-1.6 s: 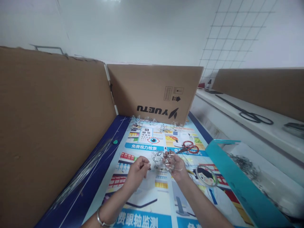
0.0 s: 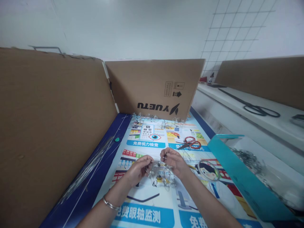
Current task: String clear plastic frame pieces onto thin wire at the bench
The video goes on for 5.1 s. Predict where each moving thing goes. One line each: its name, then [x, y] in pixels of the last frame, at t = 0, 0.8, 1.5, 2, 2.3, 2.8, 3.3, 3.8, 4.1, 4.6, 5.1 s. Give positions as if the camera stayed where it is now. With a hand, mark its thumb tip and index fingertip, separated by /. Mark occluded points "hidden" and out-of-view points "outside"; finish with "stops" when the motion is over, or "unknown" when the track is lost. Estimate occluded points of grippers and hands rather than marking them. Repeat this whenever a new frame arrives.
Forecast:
clear plastic pieces strung on wire: [161, 174] [158, 174] [151, 165] [153, 169] [151, 166] [150, 162] [147, 158] [150, 156] [151, 157] [149, 159] [153, 161]
left hand: [151, 161]/[153, 162] [149, 161]/[150, 163] [144, 157]/[143, 158] [146, 159]/[145, 161] unknown
right hand: [166, 154]/[167, 154] [164, 155]/[164, 155] [163, 156]/[163, 158] [164, 155]/[157, 151] [165, 154]/[160, 152] [162, 160]/[158, 158] [157, 169]/[154, 170] [153, 189]/[141, 178] [159, 179]/[150, 171] [162, 167]/[162, 142] [164, 168]/[157, 149]

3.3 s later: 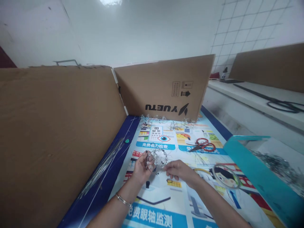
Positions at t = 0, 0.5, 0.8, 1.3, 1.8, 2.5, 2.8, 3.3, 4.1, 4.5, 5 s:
clear plastic pieces strung on wire: [156, 160] [159, 158] [160, 159] [158, 161] [162, 163] [162, 163] [164, 162] [165, 157] [168, 153] [175, 132] [166, 126]
left hand: [149, 154]/[148, 156] [148, 153]/[148, 154] [149, 154]/[149, 155] [148, 154]/[148, 156] [151, 155]/[151, 156] [152, 156]/[152, 157] [152, 155]/[152, 156] [155, 159]/[152, 151] [153, 160]/[148, 154] [157, 138]/[152, 133] [151, 127]/[146, 124]
right hand: [167, 171]/[164, 172] [163, 192]/[151, 180] [169, 182]/[160, 173] [172, 169]/[171, 144] [174, 170]/[166, 150] [172, 163]/[171, 156] [177, 159]/[175, 157] [179, 155]/[182, 154] [189, 151]/[192, 154] [197, 131]/[201, 133] [185, 130]/[185, 126]

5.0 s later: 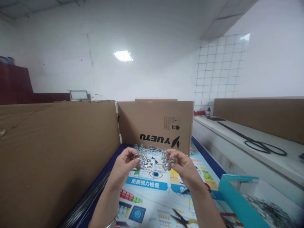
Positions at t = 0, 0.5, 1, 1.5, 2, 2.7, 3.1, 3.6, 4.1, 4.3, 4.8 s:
clear plastic pieces strung on wire: [154, 159] [153, 159] [155, 161] [155, 168] [156, 169] [160, 163] [162, 162] [162, 161] [151, 184] [150, 195] [151, 215]
left hand: [140, 159]/[137, 156] [141, 159]/[138, 155] [149, 174]/[144, 149] [157, 182]/[156, 154] [150, 176]/[154, 171] [145, 170]/[147, 156] [151, 171]/[150, 159] [150, 171]/[149, 162] [137, 189]/[137, 186] [134, 196]/[136, 196] [132, 211]/[137, 215]
right hand: [171, 164]/[171, 159] [167, 161]/[168, 157] [170, 157]/[169, 159] [163, 166]/[162, 169] [160, 168]/[159, 170] [180, 156]/[180, 157] [184, 157]/[184, 157] [182, 158]/[182, 159] [166, 188]/[165, 176] [167, 203]/[162, 187] outside/[162, 219]

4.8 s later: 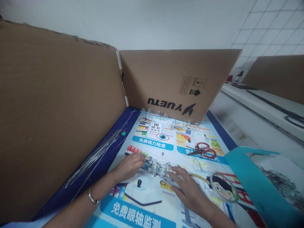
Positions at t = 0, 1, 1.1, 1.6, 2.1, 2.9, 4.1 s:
clear plastic pieces strung on wire: [158, 169] [161, 176] [161, 177] [159, 177] [156, 177] [154, 181] [156, 171]
left hand: [140, 164]/[145, 167] [153, 167]/[156, 171] [153, 167]/[155, 171] [150, 166]/[152, 171] [150, 170]/[155, 174] [154, 174]/[155, 176] [148, 167]/[151, 168]
right hand: [176, 185]/[169, 174] [175, 195]/[167, 190] [174, 196]/[167, 192] [173, 199]/[166, 195] [162, 188]/[160, 178] [160, 180]/[158, 181] [164, 154]/[163, 155]

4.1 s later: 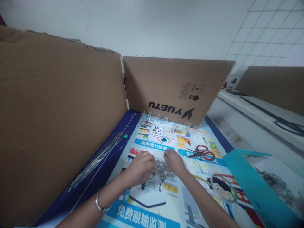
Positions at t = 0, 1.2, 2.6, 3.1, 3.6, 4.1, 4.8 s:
clear plastic pieces strung on wire: [160, 174] [154, 176] [158, 171] stops
left hand: [153, 168]/[156, 170] [152, 164]/[154, 161] [152, 163]/[158, 162] [155, 163]/[160, 163] [156, 163]/[161, 164] [157, 164]/[162, 163] [151, 165]/[156, 166]
right hand: [166, 156]/[165, 158] [159, 166]/[157, 164] [163, 164]/[159, 164] [162, 163]/[160, 164] [165, 165]/[161, 167] [165, 169]/[160, 169] [161, 164]/[158, 164]

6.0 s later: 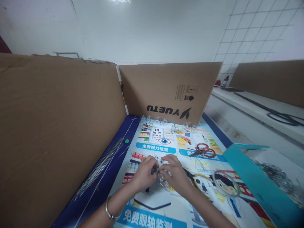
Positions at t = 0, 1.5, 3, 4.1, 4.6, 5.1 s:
clear plastic pieces strung on wire: [162, 178] [161, 172] [160, 172] [157, 169] [156, 168] [151, 165]
left hand: [153, 172]/[158, 170] [154, 166]/[159, 168] [156, 165]/[160, 169] [155, 160]/[157, 161] [154, 158]/[155, 159] [149, 153]/[149, 159]

